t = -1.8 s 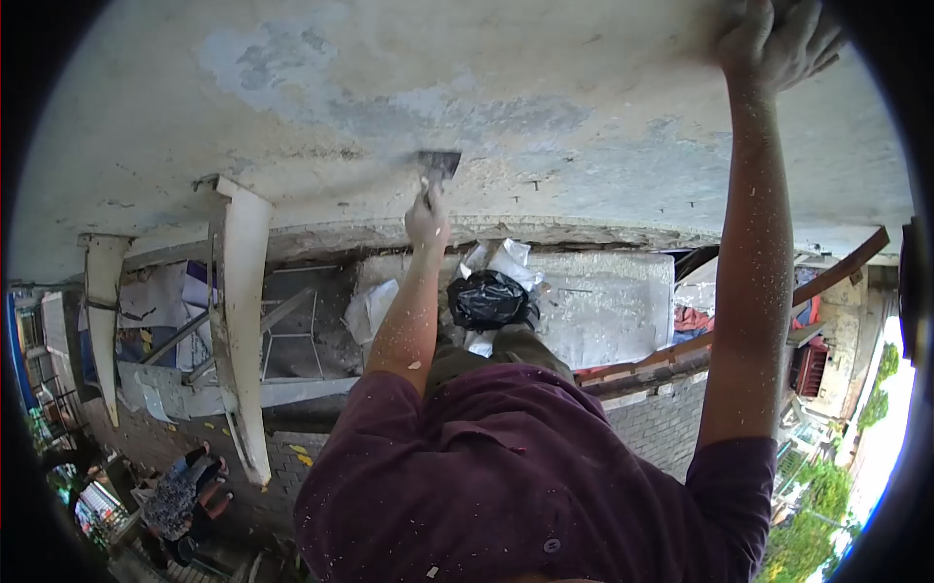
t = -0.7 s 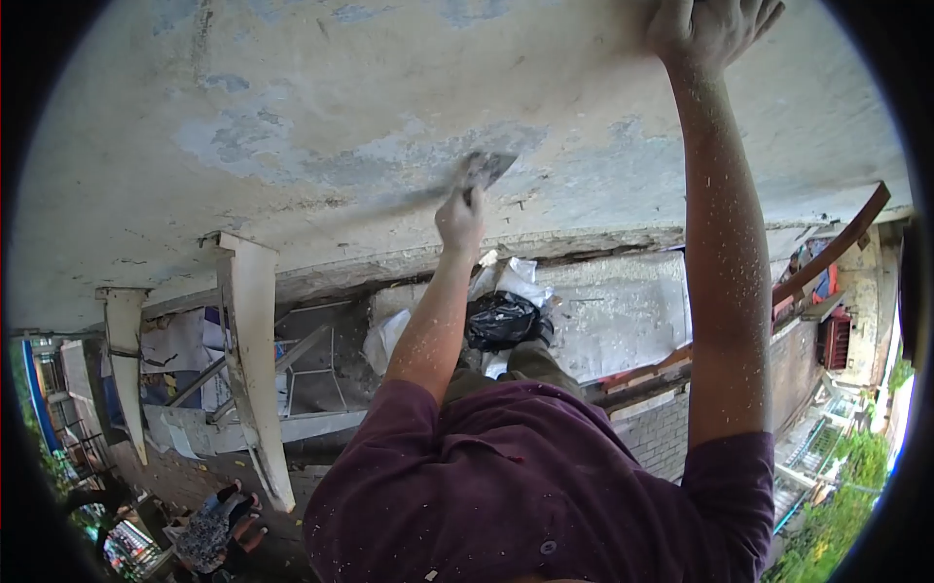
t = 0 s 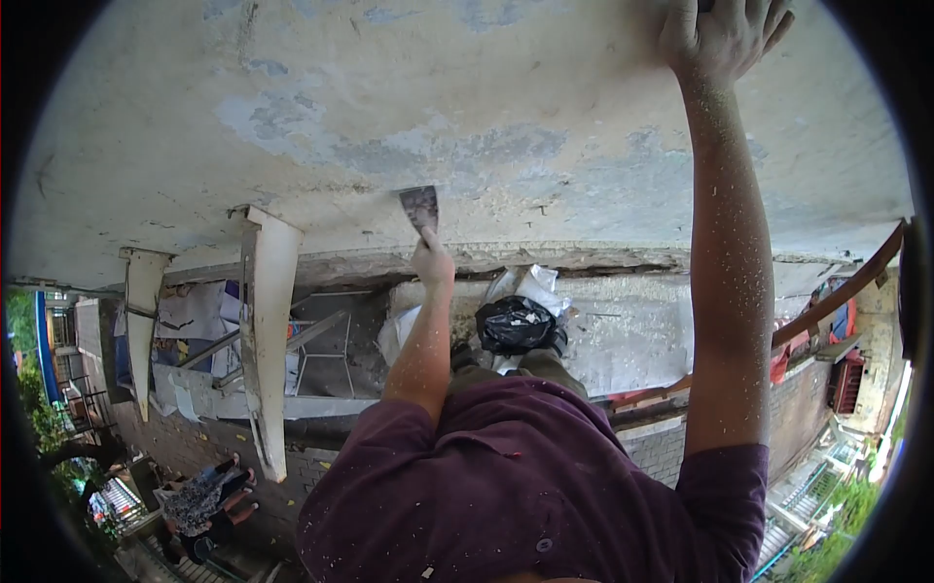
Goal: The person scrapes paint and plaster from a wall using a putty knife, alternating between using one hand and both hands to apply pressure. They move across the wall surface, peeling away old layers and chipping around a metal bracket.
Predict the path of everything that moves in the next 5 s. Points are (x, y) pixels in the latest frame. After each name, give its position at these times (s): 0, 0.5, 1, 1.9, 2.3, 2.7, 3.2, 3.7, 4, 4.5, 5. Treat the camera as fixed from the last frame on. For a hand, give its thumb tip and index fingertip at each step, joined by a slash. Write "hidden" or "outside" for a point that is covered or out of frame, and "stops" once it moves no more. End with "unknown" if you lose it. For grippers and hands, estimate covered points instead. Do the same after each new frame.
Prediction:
metal putty knife with dark red handle: (423, 220) (361, 209) (359, 204) (339, 226) (329, 217) (314, 209) (328, 218) (298, 185) (355, 222) (392, 225) (375, 211)
left hand: (429, 218)/(437, 230) (377, 216)/(372, 217) (367, 225)/(356, 210) (343, 239)/(332, 226) (322, 226)/(337, 229) (321, 227)/(316, 221) (321, 223)/(338, 237) (291, 194)/(318, 207) (355, 231)/(364, 239) (387, 227)/(396, 241) (368, 218)/(380, 232)

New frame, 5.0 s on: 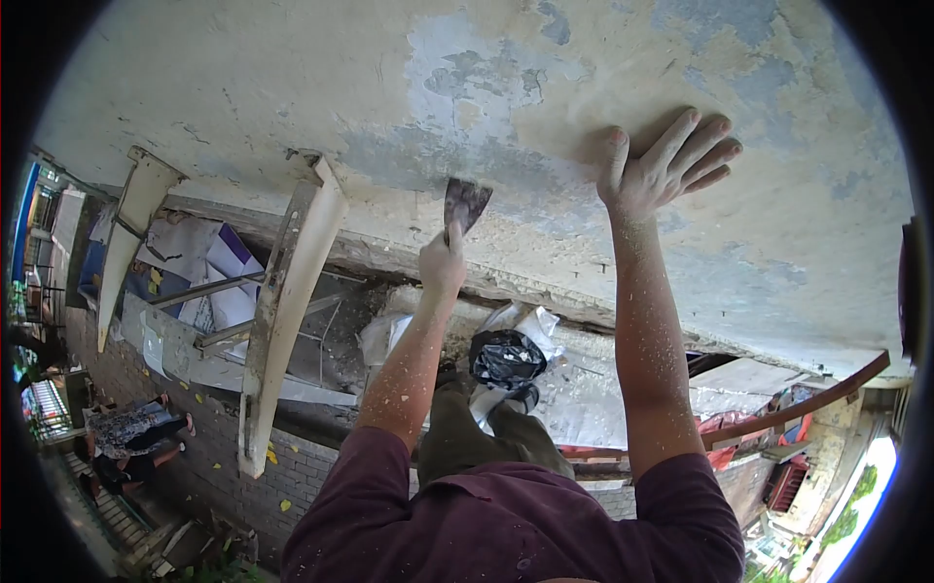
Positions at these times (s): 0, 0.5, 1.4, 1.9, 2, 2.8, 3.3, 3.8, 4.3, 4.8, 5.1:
metal putty knife with dark red handle: (461, 216) (494, 148) (528, 217) (602, 192) (596, 234) (608, 265) (652, 260) (658, 278) (695, 278) (675, 256) (617, 271)
left hand: (456, 222)/(454, 239) (487, 156)/(477, 178) (525, 232)/(522, 242) (573, 146)/(547, 81) (581, 150)/(555, 85) (573, 149)/(555, 90) (545, 158)/(528, 107) (543, 167)/(522, 118) (544, 165)/(524, 117) unknown
right hand: (616, 132)/(694, 106) (614, 142)/(684, 108) (521, 274)/(506, 265) (600, 233)/(596, 232) (590, 265)/(586, 266) (604, 285)/(596, 293) (644, 274)/(626, 281) (648, 291)/(633, 300) (688, 290)/(669, 292) (666, 268)/(654, 274) (607, 285)/(598, 290)

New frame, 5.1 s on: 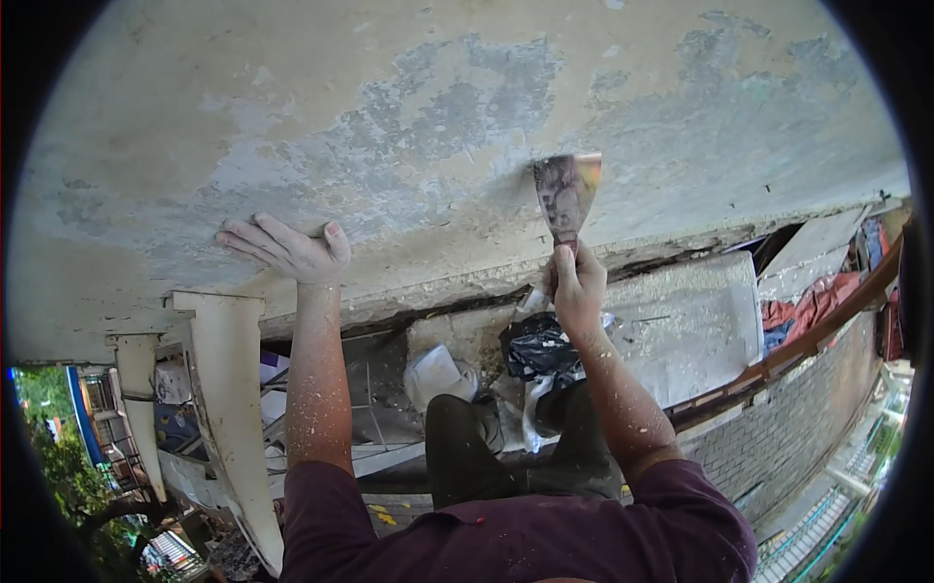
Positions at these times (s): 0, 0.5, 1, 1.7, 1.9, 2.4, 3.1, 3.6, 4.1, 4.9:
metal putty knife with dark red handle: (565, 216) (497, 213) (476, 197) (514, 262) (527, 234) (538, 263) (576, 230) (595, 235) (623, 217) (644, 209)
left hand: (331, 221)/(250, 210) (373, 208)/(291, 180) (394, 222)/(326, 204) (408, 252)/(371, 245) (413, 258)/(375, 246) unknown
right hand: (558, 246)/(551, 259) (495, 241)/(491, 257) (474, 224)/(472, 241) (511, 271)/(503, 275) (521, 258)/(508, 264) (538, 277)/(530, 284) (575, 248)/(567, 257) (596, 254)/(589, 259) (624, 238)/(628, 234) (644, 226)/(652, 223)

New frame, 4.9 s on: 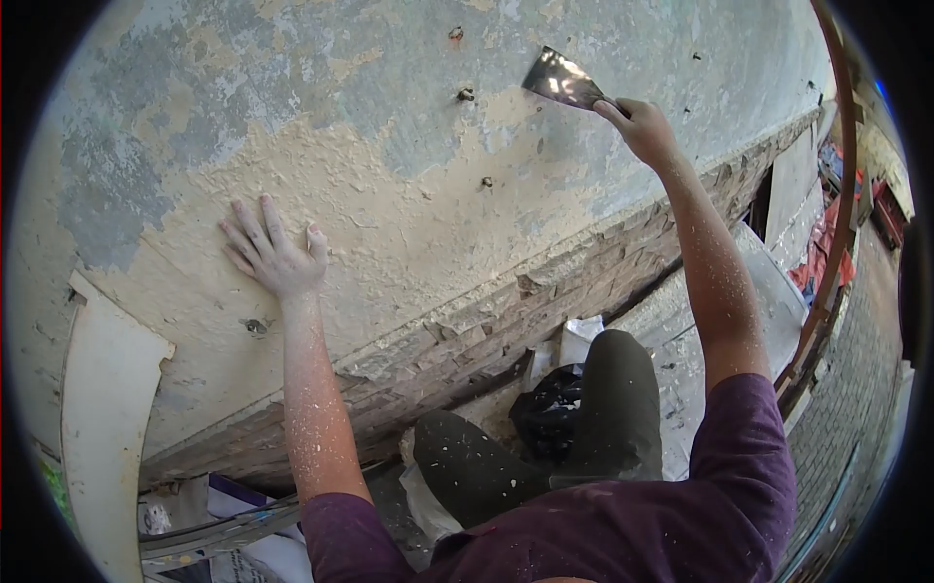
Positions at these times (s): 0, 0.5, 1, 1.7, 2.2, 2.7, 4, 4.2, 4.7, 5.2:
metal putty knife with dark red handle: (581, 92) (571, 67) (578, 56) (536, 206) (545, 237) (557, 233) (560, 248) (541, 264) (588, 229) (569, 246)
left hand: (309, 221)/(261, 193) (312, 223)/(262, 194) (310, 224)/(263, 194) (313, 226)/(266, 197) (316, 226)/(267, 201) (322, 230)/(268, 202) (344, 219)/(276, 204) stops
right hand: (590, 101)/(605, 115) (580, 80)/(578, 124) (588, 64)/(581, 106) (541, 217)/(534, 228) (546, 250)/(541, 267) (565, 248)/(556, 275) (571, 248)/(545, 262) (550, 266)/(525, 282) (589, 235)/(566, 247) (575, 250)/(558, 276)

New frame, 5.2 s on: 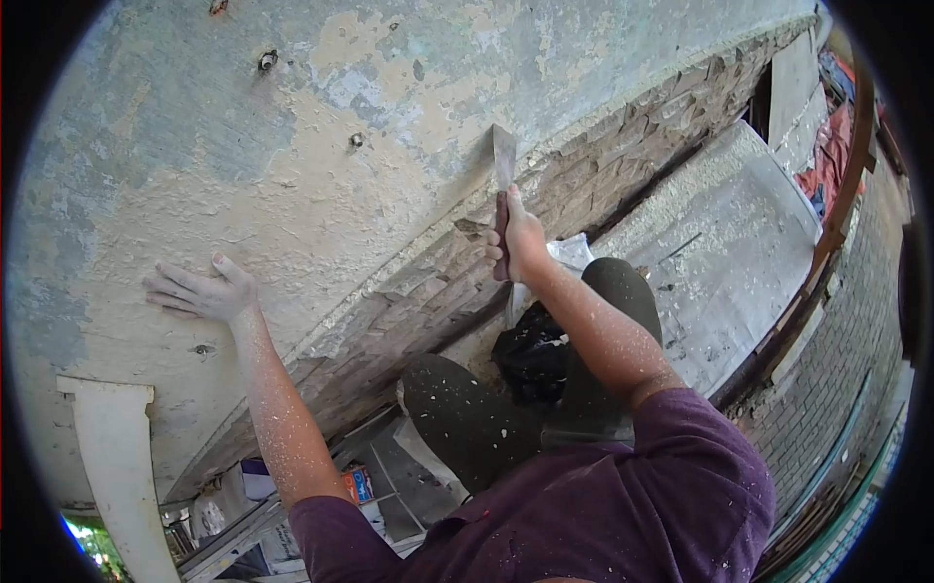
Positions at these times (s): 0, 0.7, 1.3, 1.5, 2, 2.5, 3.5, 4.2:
metal putty knife with dark red handle: (504, 182) (546, 135) (522, 126) (542, 102) (578, 102) (586, 76) (455, 239) (444, 257)
right hand: (512, 185)/(495, 222) (554, 130)/(548, 163) (523, 144)/(520, 166) (549, 112)/(540, 153) (585, 103)/(562, 128) (596, 79)/(574, 110) (460, 256)/(466, 270) (453, 270)/(465, 289)

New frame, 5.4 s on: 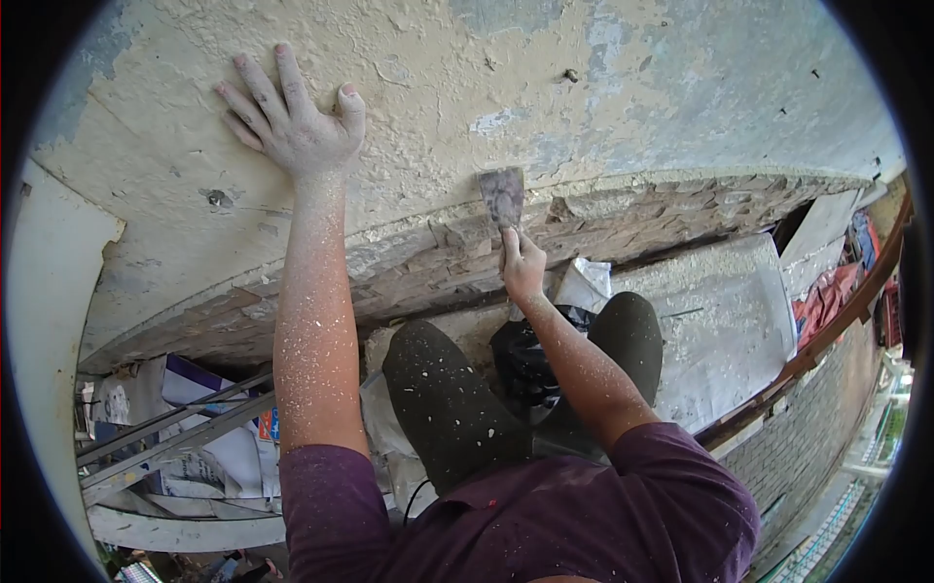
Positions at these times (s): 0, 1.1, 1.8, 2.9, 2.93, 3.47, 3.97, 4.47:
metal putty knife with dark red handle: (506, 213) (496, 168) (520, 168) (573, 162) (561, 178) (422, 151) (425, 193) (427, 214)
right hand: (508, 231)/(503, 251) (497, 183)/(491, 208) (519, 189)/(512, 194) (571, 177)/(554, 210) (561, 192)/(547, 220) (430, 183)/(435, 160) unknown

